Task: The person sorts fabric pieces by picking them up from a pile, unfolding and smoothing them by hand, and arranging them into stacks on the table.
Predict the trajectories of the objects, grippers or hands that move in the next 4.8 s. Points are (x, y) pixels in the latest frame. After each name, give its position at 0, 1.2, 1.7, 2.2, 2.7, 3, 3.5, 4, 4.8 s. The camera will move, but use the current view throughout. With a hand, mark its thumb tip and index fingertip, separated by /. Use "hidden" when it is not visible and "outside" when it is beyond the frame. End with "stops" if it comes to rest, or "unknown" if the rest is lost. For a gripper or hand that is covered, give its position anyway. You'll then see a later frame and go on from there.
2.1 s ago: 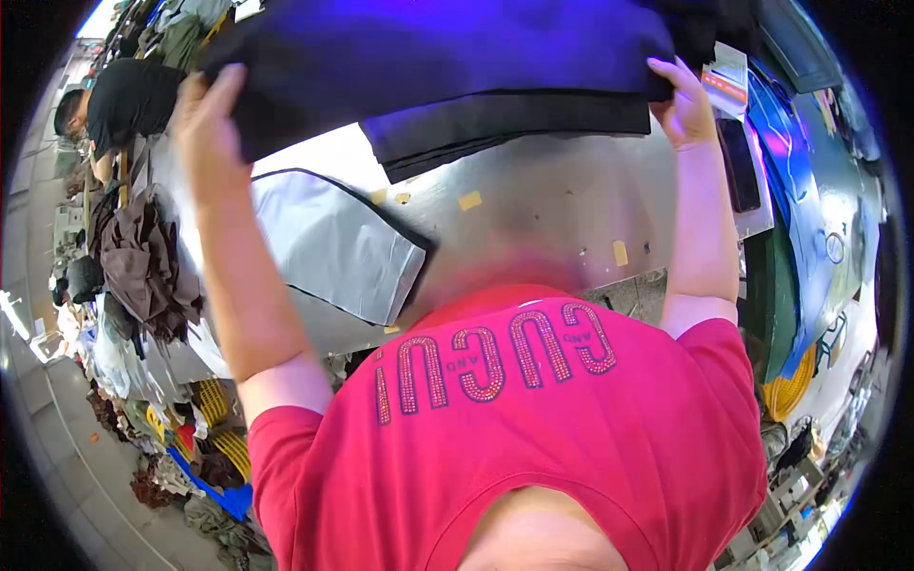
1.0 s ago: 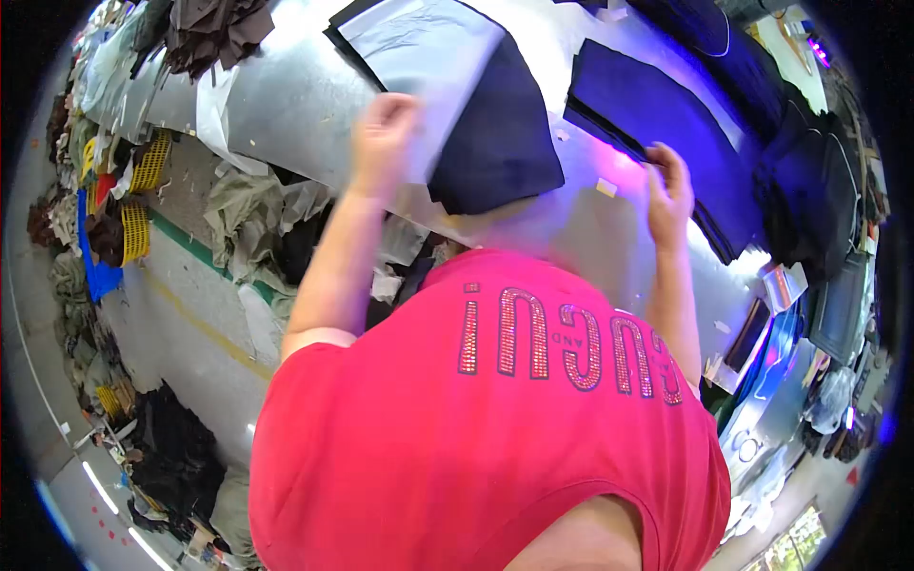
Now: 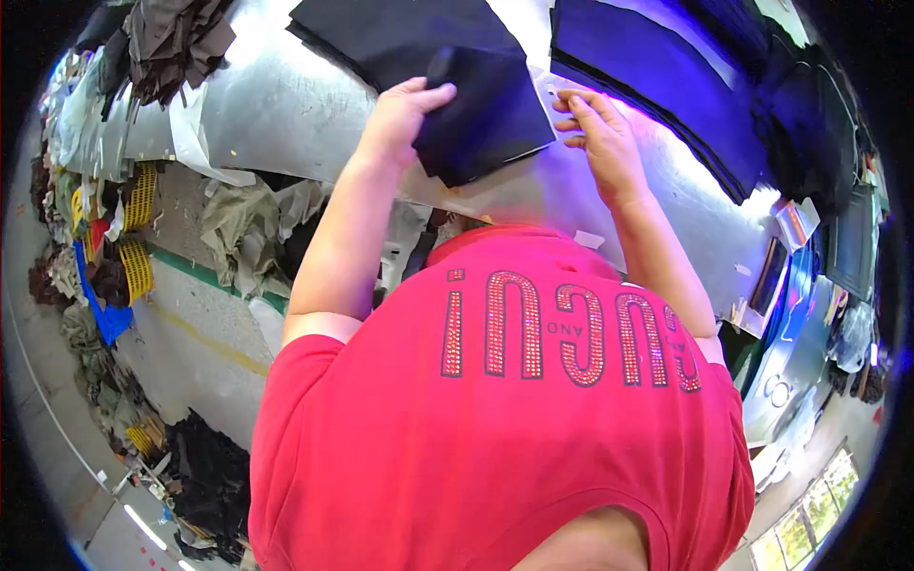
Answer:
black fabric panels: (426, 50) (417, 44) (423, 48) (420, 51) (414, 49) (419, 31) (413, 50) (479, 81) (690, 76)
left hand: (459, 89)/(461, 80) (435, 83)/(444, 83) unknown
right hand: (577, 97)/(559, 93) (493, 111)/(493, 91) (522, 114)/(527, 107) (547, 115)/(554, 93) (515, 146)/(513, 104) (481, 135)/(485, 94) (502, 94)/(497, 83) (652, 172)/(645, 135) (779, 166)/(783, 155)

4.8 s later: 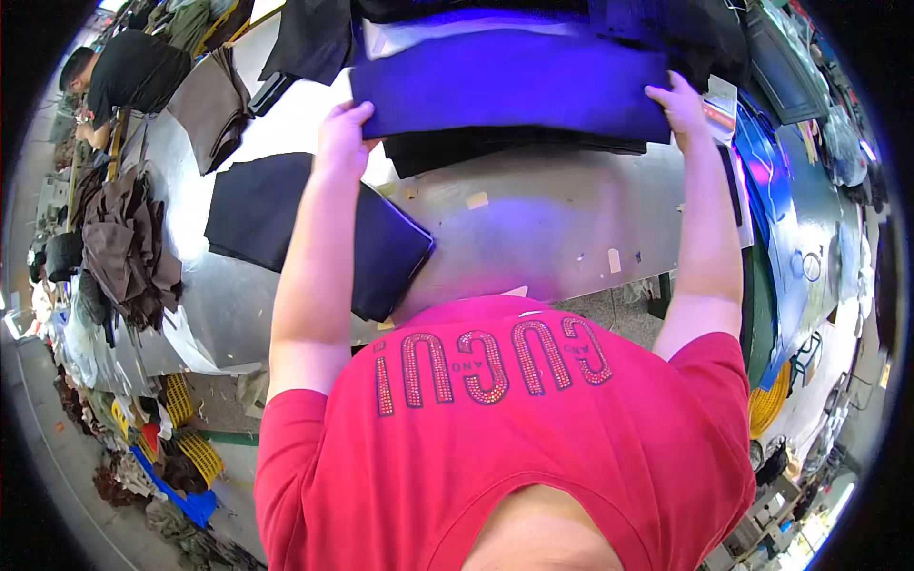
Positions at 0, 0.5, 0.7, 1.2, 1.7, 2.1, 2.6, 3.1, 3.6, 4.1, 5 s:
black fabric panels: (511, 83) (504, 100) stops
black fabric panels: (286, 221) (286, 221) (296, 233) (292, 235) (282, 237) (275, 251) (277, 253) (281, 259) (280, 259) (281, 254) (293, 246)
left hand: (371, 102)/(367, 98) (358, 209)/(339, 191) (393, 269)/(371, 246) (364, 251)/(361, 243) (335, 241)/(342, 237) (338, 246)/(345, 240) (340, 243)/(345, 237) (360, 260)/(365, 247) (375, 266)/(376, 260) (362, 259)/(366, 254) (314, 241)/(320, 236)
right hand: (650, 88)/(650, 70) (647, 103)/(658, 95) (661, 108)/(671, 103) (594, 140)/(602, 121) (368, 264)/(373, 262) (350, 255)/(374, 265) (374, 273)/(387, 282) (385, 263)/(393, 278) (379, 258)/(385, 270) (381, 253)/(385, 265) (397, 266)/(393, 269)

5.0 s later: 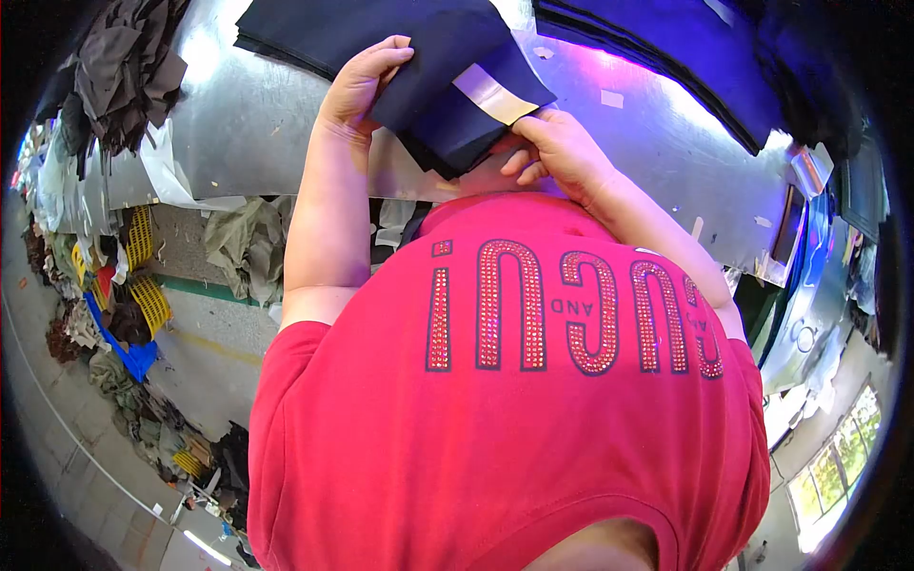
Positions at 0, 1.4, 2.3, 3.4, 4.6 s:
black fabric panels: (400, 31) (376, 4) (375, 15) hidden (674, 28)
left hand: (407, 49)/(418, 47) (446, 68)/(435, 26) (399, 52)/(394, 28) unknown
right hand: (514, 119)/(497, 122) (454, 118)/(460, 37) (513, 50)/(487, 53) (463, 23)/(411, 55) (759, 83)/(772, 74)

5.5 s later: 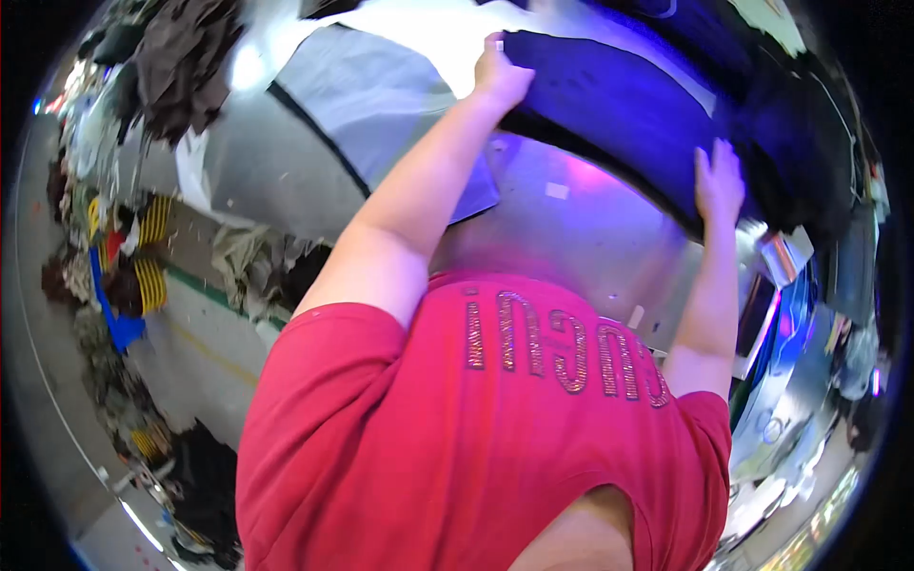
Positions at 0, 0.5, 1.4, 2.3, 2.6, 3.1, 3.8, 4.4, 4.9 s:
black fabric panels: (317, 131) (317, 131) (374, 146) (368, 128) (369, 128) (360, 119) (351, 122) (375, 120) (373, 122)
left hand: (527, 74)/(500, 38) (443, 175)/(435, 163) (446, 235)/(428, 188) (386, 162)/(389, 160) (319, 128)/(325, 119) (290, 132)/(289, 113) (309, 144)/(311, 130) (351, 137)/(366, 137) (330, 139)/(350, 135)
right hand: (701, 151)/(722, 140) (616, 192)/(619, 174) (486, 187)/(495, 171) (461, 176)/(463, 158) (472, 187)/(468, 156) (465, 194)/(455, 176) (467, 212)/(457, 205) (470, 166)/(472, 135) (472, 213)/(464, 181)

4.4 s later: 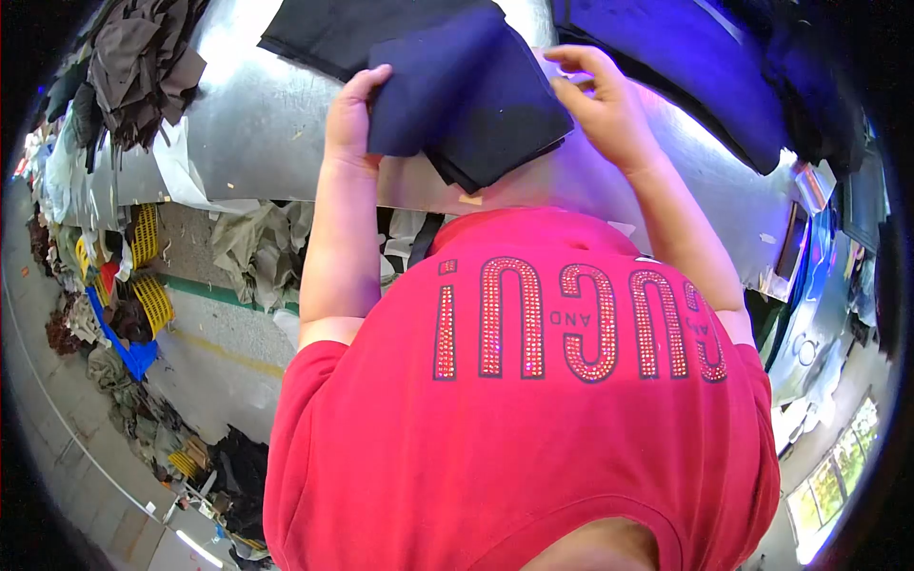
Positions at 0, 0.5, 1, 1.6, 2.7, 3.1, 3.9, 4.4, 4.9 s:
black fabric panels: (414, 50) (411, 54) (396, 27) (418, 43) (710, 37) (677, 50) stops
black fabric panels: hidden hidden hidden hidden (519, 67) (519, 67) (433, 49) stops
left hand: (392, 69)/(408, 69) (363, 74)/(387, 68) (370, 18)/outside (497, 166)/(506, 161) outside (505, 39)/(493, 25) (481, 95)/(483, 92) (462, 86)/(468, 84) (465, 87)/(469, 87)
right hand: (556, 92)/(552, 58) (552, 146)/(540, 110) (490, 124)/(487, 88) (536, 81)/(530, 63) (834, 155)/(831, 131) (775, 123)/(786, 124) (612, 118)/(601, 99) (498, 129)/(503, 127) (525, 129)/(522, 133)

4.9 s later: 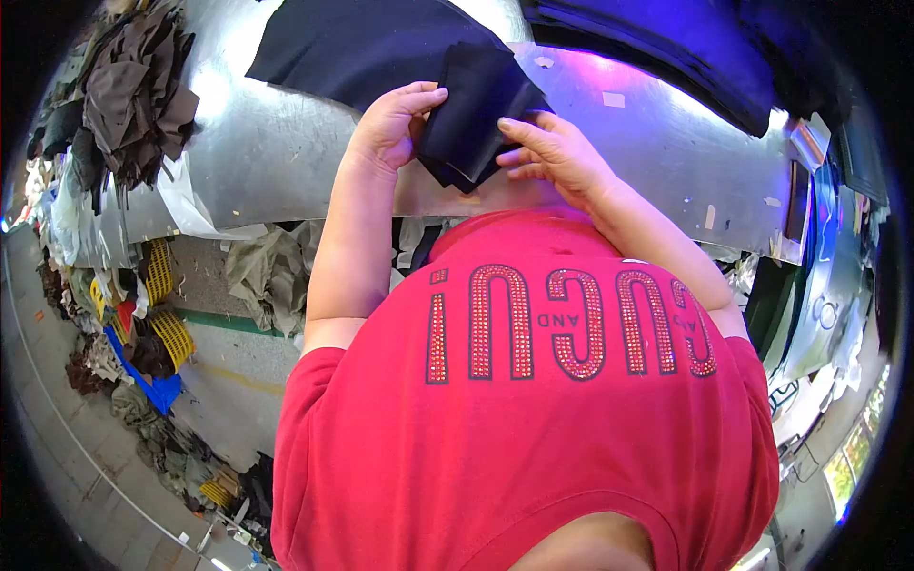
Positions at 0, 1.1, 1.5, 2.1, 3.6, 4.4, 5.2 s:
black fabric panels: (400, 54) (394, 51) (372, 41) (366, 31) (732, 31) (672, 19) (674, 15)
left hand: (446, 90)/(450, 89) (476, 118)/(471, 98) (399, 75)/(400, 77) (421, 87)/(410, 61) unknown
right hand: (508, 122)/(509, 128) (509, 114)/(499, 100) (498, 75)/(484, 76) (458, 88)/(452, 89) (719, 141)/(684, 117) (761, 85)/(771, 79) (696, 33)/(716, 17)

